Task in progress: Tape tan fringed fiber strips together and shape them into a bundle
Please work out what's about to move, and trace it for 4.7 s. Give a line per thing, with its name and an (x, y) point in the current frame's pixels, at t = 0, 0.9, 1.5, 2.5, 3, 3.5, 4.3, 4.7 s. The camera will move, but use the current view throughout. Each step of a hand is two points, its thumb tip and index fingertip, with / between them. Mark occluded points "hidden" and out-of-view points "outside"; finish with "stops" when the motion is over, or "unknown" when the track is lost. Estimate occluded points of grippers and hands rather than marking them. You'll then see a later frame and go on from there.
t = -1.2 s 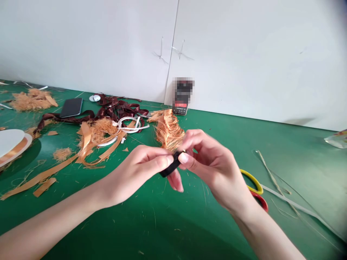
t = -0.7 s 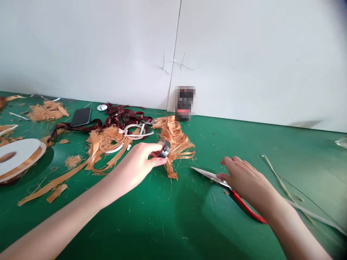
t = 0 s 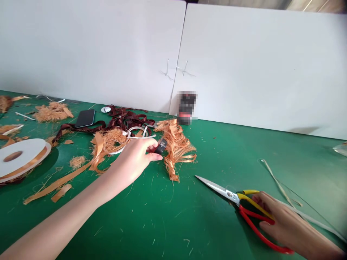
black tape roll: (159, 147) (171, 172) (171, 171) (174, 182) (162, 197) (154, 203) (166, 207) (153, 197)
left hand: (163, 155)/(154, 156) (183, 181)/(172, 185) (176, 180)/(177, 161) (179, 191)/(177, 190) (167, 205)/(162, 202) (159, 202)/(161, 197) (170, 220)/(160, 216) (161, 203)/(157, 202)
right hand: (263, 220)/(250, 207) (182, 175)/(176, 159) (186, 165)/(181, 171) (179, 180)/(183, 177) (177, 197)/(187, 194) (184, 198)/(194, 197) (176, 211)/(174, 197) (185, 209)/(190, 194)

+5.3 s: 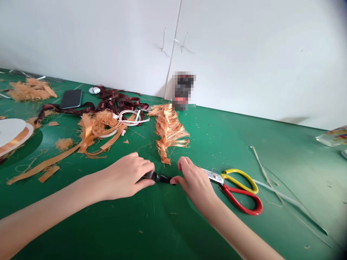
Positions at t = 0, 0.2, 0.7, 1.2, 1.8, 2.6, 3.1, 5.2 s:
black tape roll: (148, 176) (146, 172) (144, 174) (131, 168) (131, 166) (128, 169) (129, 172) (118, 166)
red and yellow handled scissors: (228, 183) (228, 183) (228, 183) (228, 183) (223, 180) (210, 183) (199, 186) hidden
left hand: (154, 180)/(146, 179) (153, 175)/(146, 181) (152, 178)/(145, 180) (140, 171)/(123, 171) (137, 169)/(137, 172) (135, 175)/(133, 176) (136, 179)/(130, 182) (124, 171)/(111, 177)
right hand: (177, 176)/(181, 173) (179, 177)/(182, 176) (174, 193)/(159, 180) (172, 196)/(160, 180) (221, 183)/(216, 173) unknown

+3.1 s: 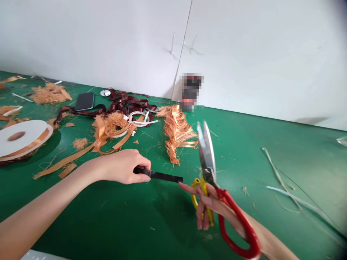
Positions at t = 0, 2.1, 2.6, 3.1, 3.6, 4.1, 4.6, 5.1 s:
black tape roll: (142, 171) (132, 165) (134, 169) (127, 135) (122, 141) stops
red and yellow handled scissors: (213, 186) hidden (161, 209) (203, 192) (236, 166) stops
black tape strip: hidden hidden (164, 177) (164, 177) (164, 177) (171, 178) (174, 177) (168, 166)
left hand: (148, 178)/(142, 180) (137, 170)/(125, 175) (136, 174)/(123, 178) (128, 141)/(122, 147) (154, 167)/(150, 168) (156, 176)/(154, 177) (161, 176)/(155, 180) (158, 167)/(149, 170)

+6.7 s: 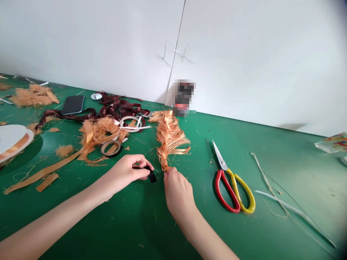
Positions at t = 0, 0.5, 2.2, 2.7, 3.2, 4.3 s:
tan fringed fiber bundle: (170, 136) (170, 136) (187, 129) (158, 124) (162, 137) (165, 148)
black tape strip: (149, 172) (139, 129) hidden hidden hidden (157, 111)
left hand: (151, 172)/(137, 169) (146, 132)/(135, 133) unknown
right hand: (172, 177)/(169, 180) (170, 176)/(170, 174) (273, 108)/(284, 119) (229, 117)/(231, 127) (213, 121)/(212, 130) (224, 130)/(231, 148)

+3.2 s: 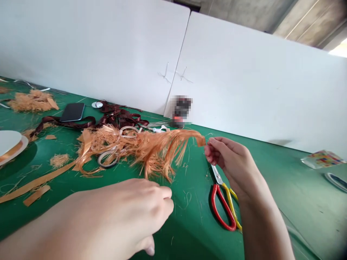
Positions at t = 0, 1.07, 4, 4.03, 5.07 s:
tan fringed fiber bundle: (160, 149) (164, 162) (156, 140) (159, 157) (163, 164)
black tape strip: hidden (159, 130) (161, 178) (163, 163) (166, 133)
left hand: (146, 237)/(150, 235) (158, 112)/(159, 121) (176, 197)/(162, 192) (176, 180)/(162, 177) (161, 118)/(163, 131)
right hand: (209, 139)/(208, 148) (219, 149)/(225, 166) (207, 144)/(213, 158) (207, 145)/(212, 159) (201, 152)/(206, 163)

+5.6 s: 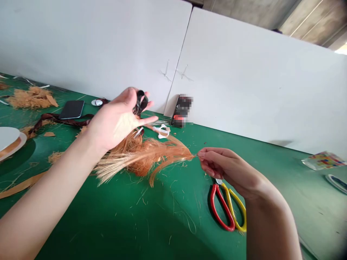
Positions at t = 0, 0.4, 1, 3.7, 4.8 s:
tan fringed fiber bundle: (149, 156) (149, 161) (154, 165) (156, 168) (150, 170)
black tape strip: (140, 103) (152, 149) (171, 188) (166, 175) (180, 144)
left hand: (134, 87)/(139, 97) (156, 118)/(152, 125) (174, 202)/(159, 188) (168, 197)/(160, 176) (187, 150)/(165, 151)
right hand: (198, 152)/(206, 165) (196, 150)/(205, 165) (191, 152)/(202, 166) (191, 155)/(192, 165) (192, 153)/(196, 167)

